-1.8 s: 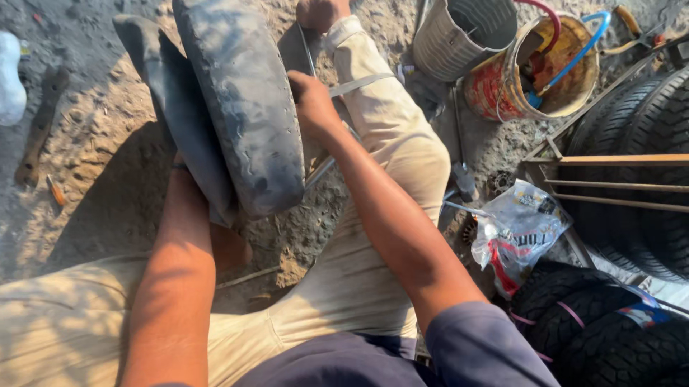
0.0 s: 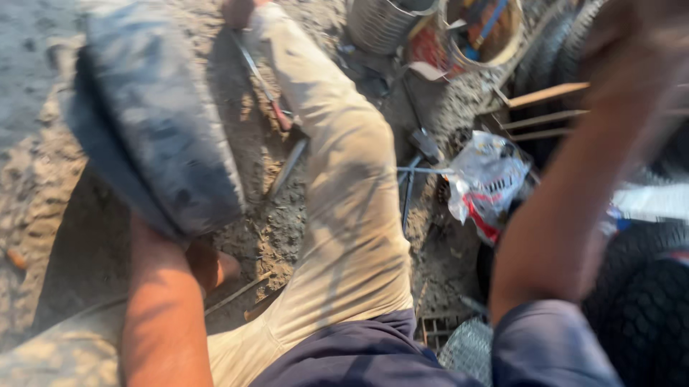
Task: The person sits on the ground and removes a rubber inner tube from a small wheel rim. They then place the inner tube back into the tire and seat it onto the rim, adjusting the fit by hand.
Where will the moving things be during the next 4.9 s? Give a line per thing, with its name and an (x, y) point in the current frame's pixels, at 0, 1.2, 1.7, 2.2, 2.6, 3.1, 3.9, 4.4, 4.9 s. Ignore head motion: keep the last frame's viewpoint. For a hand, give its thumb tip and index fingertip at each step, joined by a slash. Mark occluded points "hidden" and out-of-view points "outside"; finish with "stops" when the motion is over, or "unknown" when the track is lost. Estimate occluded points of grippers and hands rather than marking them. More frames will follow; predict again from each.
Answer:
small wheel with worn black tire: hidden hidden hidden (226, 123) (232, 123) (236, 123) (206, 115) (239, 112) (199, 225)
deflated gray rubber inner tube: hidden hidden hidden (146, 149) (147, 137) (153, 139) (111, 134) (153, 116) (172, 184)
long gray rubber strip: hidden hidden (309, 85) (305, 73) (310, 69) (314, 75) (301, 71) (308, 135) (269, 199)

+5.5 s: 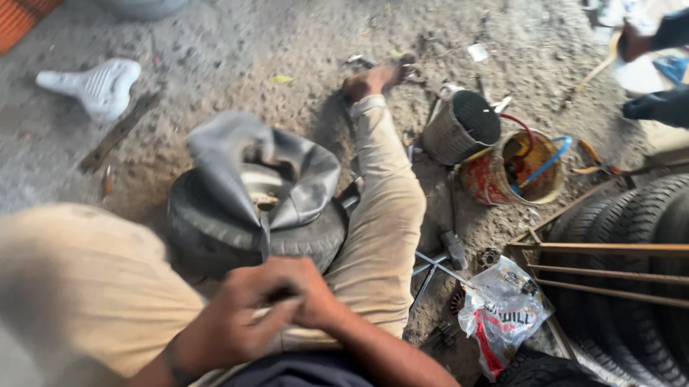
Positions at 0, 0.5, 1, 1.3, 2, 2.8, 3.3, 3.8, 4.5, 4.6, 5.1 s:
long gray rubber strip: (265, 245) (264, 258) (249, 263) (266, 258) (266, 264) (274, 269) (270, 270) (281, 259) (287, 257) (291, 253) (292, 261)
left hand: (291, 301)/(299, 291) (266, 252)/(278, 256) (247, 311)/(255, 302) (260, 305)/(266, 278) (257, 283)/(266, 303) (272, 281)/(278, 306) (254, 288)/(283, 301) (286, 289)/(292, 313) (292, 276)/(297, 294) (295, 276)/(293, 283) (307, 283)/(304, 283)
right hand: (264, 293)/(267, 280) (256, 340)/(273, 320) (289, 307)/(283, 298) (284, 306)/(278, 301) (296, 249)/(297, 217) (308, 262)/(302, 252) (295, 262)/(295, 254) (275, 296)/(273, 295) (308, 287)/(316, 275) (312, 286)/(324, 277) (341, 272)/(343, 249)

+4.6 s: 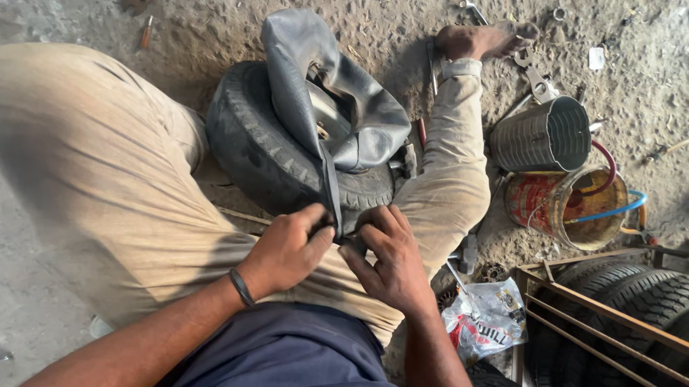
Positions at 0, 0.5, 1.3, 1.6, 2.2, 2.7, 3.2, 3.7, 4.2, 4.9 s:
long gray rubber strip: (335, 206) (332, 215) (334, 205) (351, 208) (345, 186) (328, 206) (321, 178) (320, 205) (318, 231) (326, 231)
left hand: (330, 231)/(322, 235) (339, 244)/(333, 240) (335, 240)/(329, 237) (313, 236)/(303, 220) (357, 232)/(359, 208) (329, 193)/(339, 176) (331, 183)/(336, 192) (326, 221)/(332, 206) (288, 200)/(306, 244) (296, 322)/(299, 294)
right hand: (347, 252)/(363, 248) (379, 248)/(393, 226) (336, 230)/(351, 235) (375, 143)/(393, 173) (354, 202)/(380, 214) (348, 228)/(350, 220) (307, 237)/(324, 206) (299, 238)/(306, 232) (323, 263)/(325, 261) (312, 244)/(325, 249)

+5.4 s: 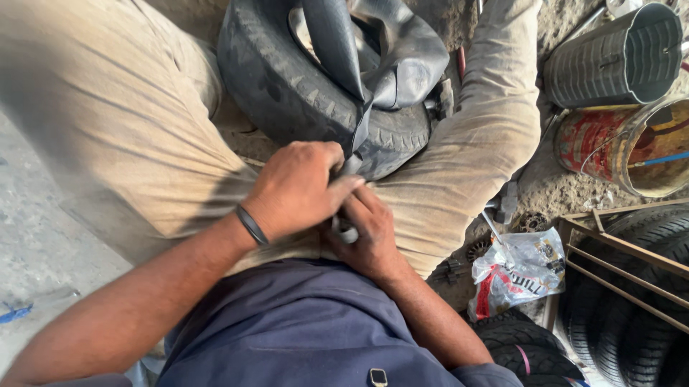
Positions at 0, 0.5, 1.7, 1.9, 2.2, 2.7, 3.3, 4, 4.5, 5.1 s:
small wheel with worn black tire: (321, 77) (321, 77) (321, 77) (321, 77) (321, 77) (321, 77) (321, 77) (345, 47) (358, 29) (353, 10)
deflated gray rubber inner tube: (375, 52) (375, 52) (375, 52) (375, 52) (375, 52) (375, 52) (375, 52) outside outside outside
long gray rubber strip: (353, 161) (361, 163) (355, 166) (353, 186) (358, 184) (355, 164) (376, 166) hidden hidden hidden
left hand: (355, 181)/(329, 174) (348, 196)/(355, 183) (346, 203)/(347, 191) (342, 213)/(352, 204) (349, 206)/(356, 189) (329, 174)/(311, 164) (339, 195)/(373, 130) unknown
right hand: (323, 222)/(332, 203) (330, 262)/(325, 245) (374, 136)/(377, 125) (365, 202)/(371, 175) (359, 205)/(373, 199) (408, 159)/(419, 179) (426, 147)/(435, 148) (470, 231)/(476, 237) (440, 258)/(450, 257) (461, 196)/(457, 193)

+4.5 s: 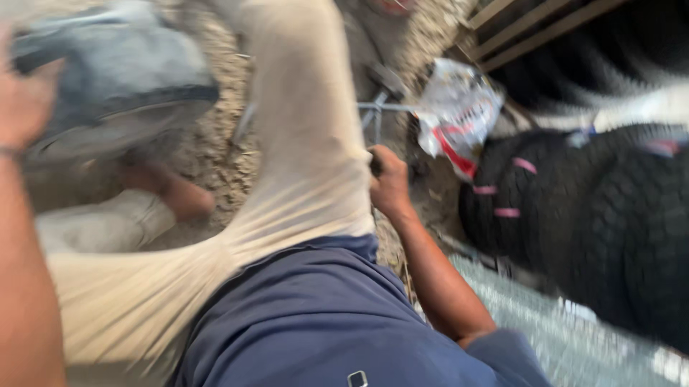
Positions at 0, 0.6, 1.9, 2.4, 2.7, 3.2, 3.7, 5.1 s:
small wheel with worn black tire: (113, 91) (83, 86) (115, 155) (123, 140) (137, 133) (153, 166) (34, 251) outside
deflated gray rubber inner tube: (70, 27) (61, 19) (88, 61) (104, 54) (97, 67) (98, 130) (82, 205) outside
long gray rubber strip: hidden hidden hidden (30, 145) (67, 144) (118, 183) hidden hidden
left hand: (79, 69)/(47, 48) (77, 70)/(23, 32) (65, 71)/(65, 102) (108, 93)/(116, 106) (121, 90)/(129, 104) (169, 129)/(181, 147) (50, 278)/(34, 250) outside
right hand: (360, 164)/(366, 156) (326, 111)/(325, 112) (227, 101)/(249, 93) (195, 188)/(199, 199) (8, 236)/(21, 251) outside outside outside

